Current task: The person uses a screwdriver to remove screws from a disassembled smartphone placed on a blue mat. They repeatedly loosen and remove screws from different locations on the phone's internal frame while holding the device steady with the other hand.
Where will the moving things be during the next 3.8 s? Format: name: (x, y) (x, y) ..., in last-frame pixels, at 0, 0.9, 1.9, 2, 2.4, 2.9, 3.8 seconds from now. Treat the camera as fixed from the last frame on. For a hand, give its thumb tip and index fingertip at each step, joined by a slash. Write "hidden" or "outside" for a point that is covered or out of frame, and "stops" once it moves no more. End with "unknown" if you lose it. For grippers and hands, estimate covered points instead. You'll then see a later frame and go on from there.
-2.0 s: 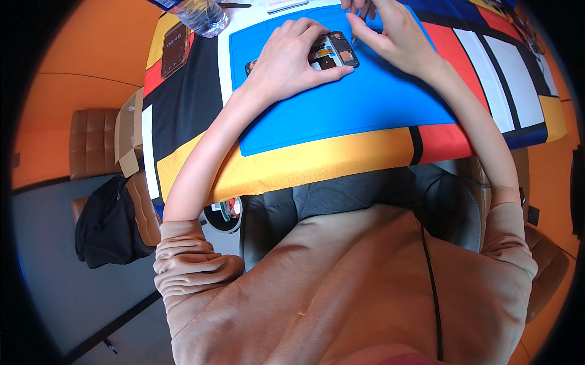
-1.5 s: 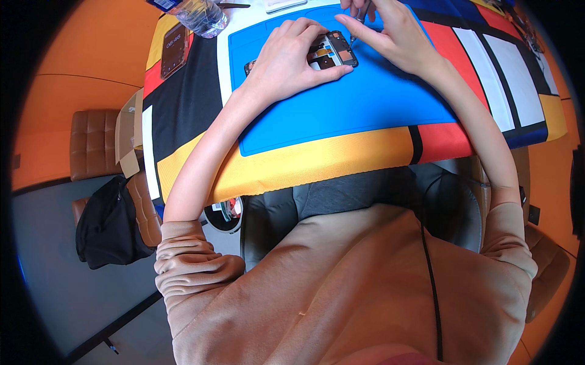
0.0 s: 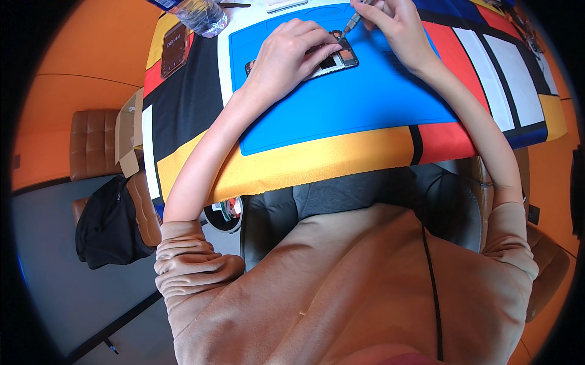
silver precision screwdriver: (356, 17) (371, 11) (367, 28) (365, 30) (361, 20) (365, 22) (363, 26)
left hand: (339, 54)/(333, 44) (310, 26)/(312, 21) (324, 48)/(325, 34) stops
right hand: (354, 1)/outside outside (359, 17)/(350, 11) (358, 17)/(349, 10) (349, 30)/(345, 13) (353, 32)/(343, 13) (352, 34)/(351, 16)

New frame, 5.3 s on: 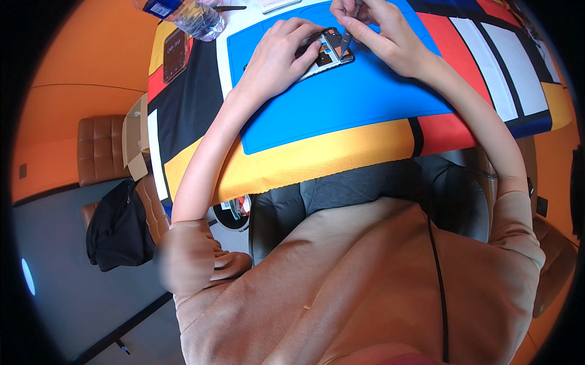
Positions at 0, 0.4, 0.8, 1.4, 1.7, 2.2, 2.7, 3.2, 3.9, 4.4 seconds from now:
silver precision screwdriver: (350, 28) (350, 27) (348, 27) (347, 28) (346, 27) (350, 26) (367, 33) (369, 23) (364, 27) (362, 27)
right hand: (341, 21)/(338, 10) (342, 23)/(337, 11) (334, 29)/(332, 17) (335, 37)/(335, 20) (336, 35)/(337, 23) (340, 32)/(345, 16) (355, 25)/(354, 16) (363, 9)/(368, 2) (354, 13)/(360, 9) (355, 24)/(360, 8)

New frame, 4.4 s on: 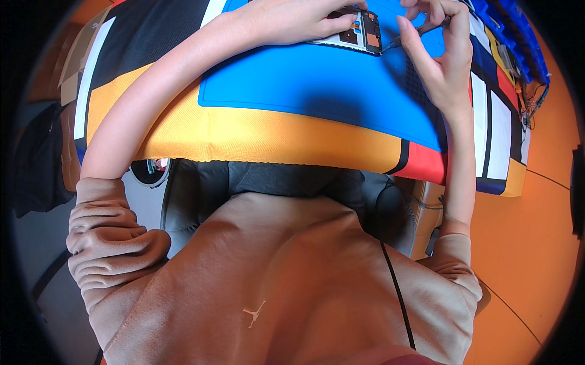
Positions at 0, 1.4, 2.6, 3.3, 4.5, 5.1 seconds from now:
silver precision screwdriver: (413, 34) (425, 31) (428, 11) (423, 27) (428, 60) (426, 60)
left hand: (352, 22)/(354, 9) (355, 24)/(364, 16) (365, 5)/outside (345, 15)/(358, 11) (327, 61)/(361, 53) (340, 58)/(370, 50)
right hand: (406, 27)/(429, 20) (420, 23)/(442, 16) (435, 1)/(441, 4) (426, 9)/(429, 7) (456, 56)/(467, 39) (424, 49)/(463, 46)

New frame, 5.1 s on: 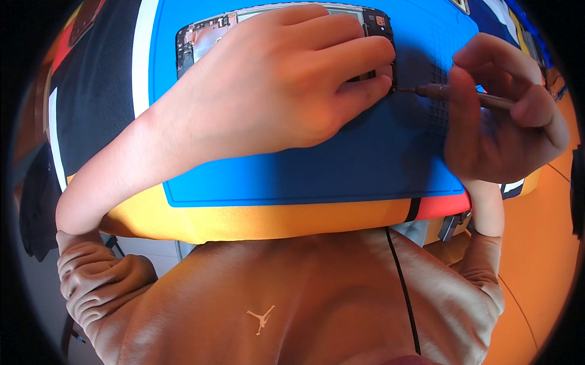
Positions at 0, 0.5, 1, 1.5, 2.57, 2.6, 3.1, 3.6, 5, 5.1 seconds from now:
silver precision screwdriver: (463, 96) (466, 95) (466, 73) (476, 19) (450, 1) (451, 2) (461, 10) (470, 17) outside outside
disassembled smartphone with orange ribbon cable: (288, 57) (288, 57) (288, 57) (288, 57) (288, 57) (288, 57) (288, 57) (288, 57) (297, 33) (285, 29)
left hand: (338, 90)/(383, 79) (353, 90)/(383, 78) (343, 88)/(381, 67) outside outside outside outside outside (331, 70)/outside (305, 73)/outside
right hand: (460, 74)/(521, 93) (468, 86)/(521, 96) (486, 68)/(517, 60) (488, 19)/(495, 20) outside outside (470, 0)/(479, 7) (485, 10)/(490, 14) outside outside

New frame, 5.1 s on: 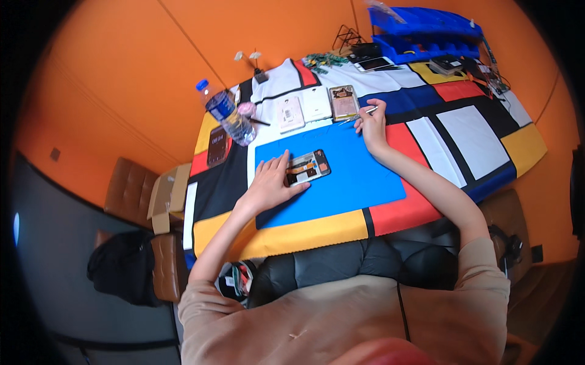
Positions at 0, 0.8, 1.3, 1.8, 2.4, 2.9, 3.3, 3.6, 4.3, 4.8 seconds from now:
silver precision screwdriver: (360, 116) (361, 114) (360, 115) (348, 128) (350, 134) stops
left hand: (308, 184)/(285, 150) (283, 160)/(293, 166) (275, 181)/(279, 186) (307, 174)/(304, 160) (326, 194)/(331, 166) stops
right hand: (359, 108)/(367, 102) (360, 107)/(367, 99) (359, 107)/(365, 98) (340, 130)/(339, 114) (346, 134)/(349, 110) (340, 134)/(342, 118) (344, 136)/(347, 127) (345, 135)/(349, 126) (346, 131)/(350, 122) (348, 131)/(351, 121)

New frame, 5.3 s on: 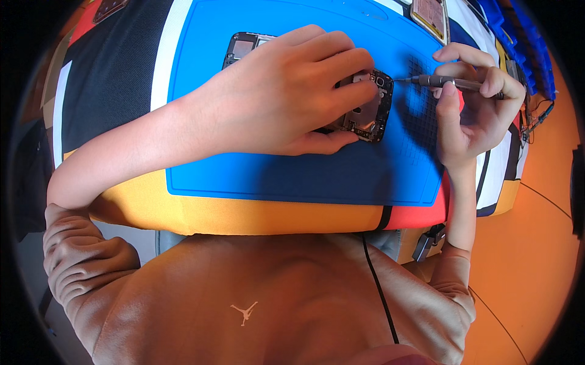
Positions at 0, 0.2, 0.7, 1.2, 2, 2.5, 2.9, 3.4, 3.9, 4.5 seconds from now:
silver precision screwdriver: (449, 83) (459, 75) (434, 36) (452, 47) (445, 94) (442, 102) (443, 94) (442, 88) (438, 92) (439, 81)
left hand: (327, 127)/(369, 93) (327, 127)/(369, 93) (352, 72)/(377, 24) (347, 69)/(364, 12) (334, 64)/(368, 25) (328, 55)/(357, 28) (323, 55)/(351, 29) (322, 53)/(349, 27) (337, 52)/(356, 30) (335, 51)/(352, 29)
right hand: (447, 77)/(483, 83) (458, 71)/(491, 79) (445, 44)/(460, 43) (466, 52)/(477, 46) (451, 90)/(464, 74) (438, 91)/(452, 84) (418, 73)/(447, 81) (420, 80)/(448, 90) (428, 72)/(453, 85) (422, 80)/(454, 90)

